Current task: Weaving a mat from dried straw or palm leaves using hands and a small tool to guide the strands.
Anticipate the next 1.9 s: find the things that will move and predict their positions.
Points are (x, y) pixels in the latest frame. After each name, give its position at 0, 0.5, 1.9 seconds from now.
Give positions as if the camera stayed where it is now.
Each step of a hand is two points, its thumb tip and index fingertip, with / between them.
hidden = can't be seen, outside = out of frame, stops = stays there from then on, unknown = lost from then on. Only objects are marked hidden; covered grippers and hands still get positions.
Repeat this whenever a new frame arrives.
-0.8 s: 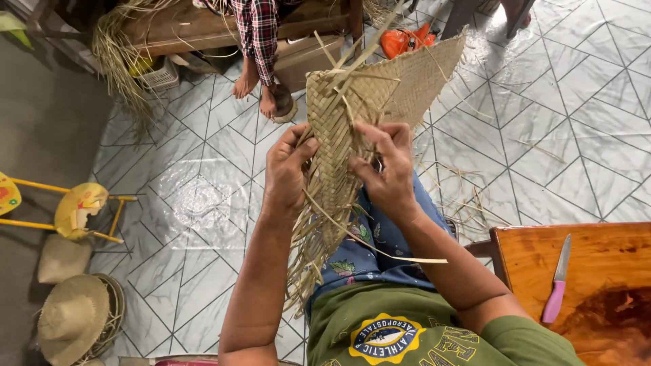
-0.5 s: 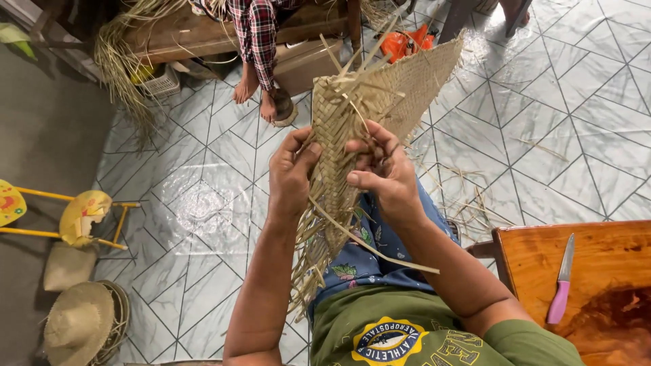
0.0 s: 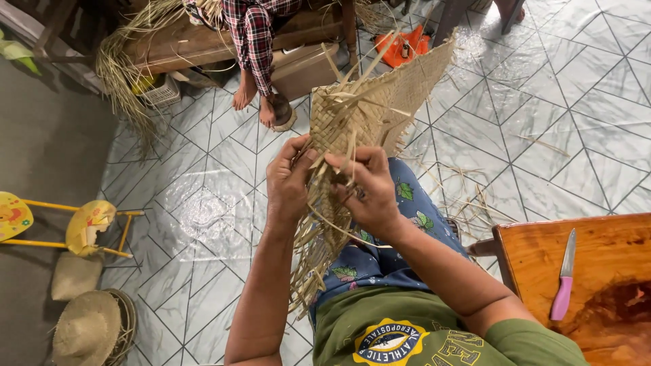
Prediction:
woven straw mat: (354, 132) (341, 130) (342, 126)
left hand: (314, 148)/(316, 137) (295, 147)/(297, 137) (302, 148)/(296, 128)
right hand: (328, 182)/(328, 153) (318, 205)/(305, 181) (321, 158)/(317, 156)

